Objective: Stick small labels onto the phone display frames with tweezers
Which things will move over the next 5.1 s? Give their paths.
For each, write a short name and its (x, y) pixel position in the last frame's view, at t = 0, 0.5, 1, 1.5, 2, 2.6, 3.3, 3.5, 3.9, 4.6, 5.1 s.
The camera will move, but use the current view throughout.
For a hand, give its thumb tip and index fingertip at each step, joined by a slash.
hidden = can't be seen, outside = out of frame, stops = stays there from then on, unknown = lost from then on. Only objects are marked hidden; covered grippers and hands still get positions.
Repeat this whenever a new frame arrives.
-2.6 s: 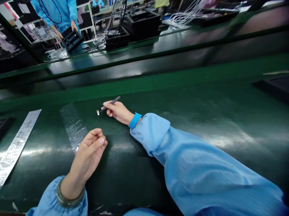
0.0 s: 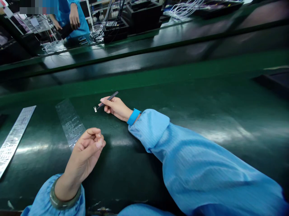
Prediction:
left hand: (101, 141)/(99, 131) (99, 138)/(98, 130) (96, 136)/(97, 135) (93, 134)/(98, 133) (96, 132)/(99, 134) (89, 128)/(101, 128) (86, 133)/(87, 135) (86, 131)/(90, 135) (88, 130)/(96, 131) outside/(142, 212) outside/(142, 207)

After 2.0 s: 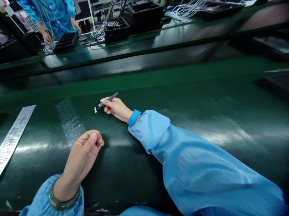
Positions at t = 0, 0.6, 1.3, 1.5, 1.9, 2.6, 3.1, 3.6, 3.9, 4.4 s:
left hand: (96, 132)/(99, 134) (89, 128)/(101, 128) (86, 133)/(88, 135) (87, 131)/(90, 135) (88, 130)/(97, 131) outside/(141, 214) outside/(141, 209) (149, 204)/(141, 192) (138, 190)/(131, 182) (123, 174)/(123, 158)

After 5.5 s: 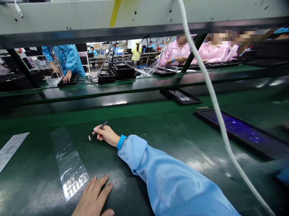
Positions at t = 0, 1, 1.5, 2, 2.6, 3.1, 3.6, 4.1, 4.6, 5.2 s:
left hand: (109, 208)/(112, 185) (108, 208)/(112, 185) (108, 207)/(112, 185) (109, 207)/(112, 184) (106, 205)/(112, 184) (109, 207)/(112, 185) (111, 210)/(113, 185) (111, 215)/(113, 186) (111, 215)/(113, 186) (108, 201)/(109, 180)

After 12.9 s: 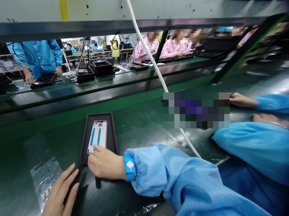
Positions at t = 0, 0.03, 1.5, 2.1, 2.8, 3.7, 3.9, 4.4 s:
black tweezers: (97, 174) (97, 180) (94, 141) (96, 150) stops
small label: hidden hidden (81, 153) (85, 160) stops
black tray: (99, 140) (98, 145) (99, 185) (100, 188) stops
phone display frame with blue strips: (98, 137) (97, 142) (97, 187) (98, 190) stops
left hand: (76, 186)/(78, 171) (76, 187)/(79, 171) outside (85, 189)/(86, 171) (86, 190)/(87, 171) (85, 189)/(87, 171) (85, 188)/(86, 168) (88, 178)/(86, 166)
right hand: (90, 167)/(93, 166) (89, 173)/(93, 172) (85, 146)/(89, 143) (88, 155)/(89, 153) (88, 155)/(88, 153) (87, 155)/(87, 154) stops

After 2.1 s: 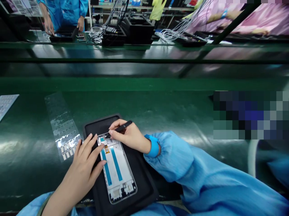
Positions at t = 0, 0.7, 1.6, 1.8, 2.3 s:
left hand: (102, 160)/(104, 145) (102, 161)/(105, 145) (102, 161)/(105, 146) (102, 160)/(105, 143) (105, 152)/(104, 140)

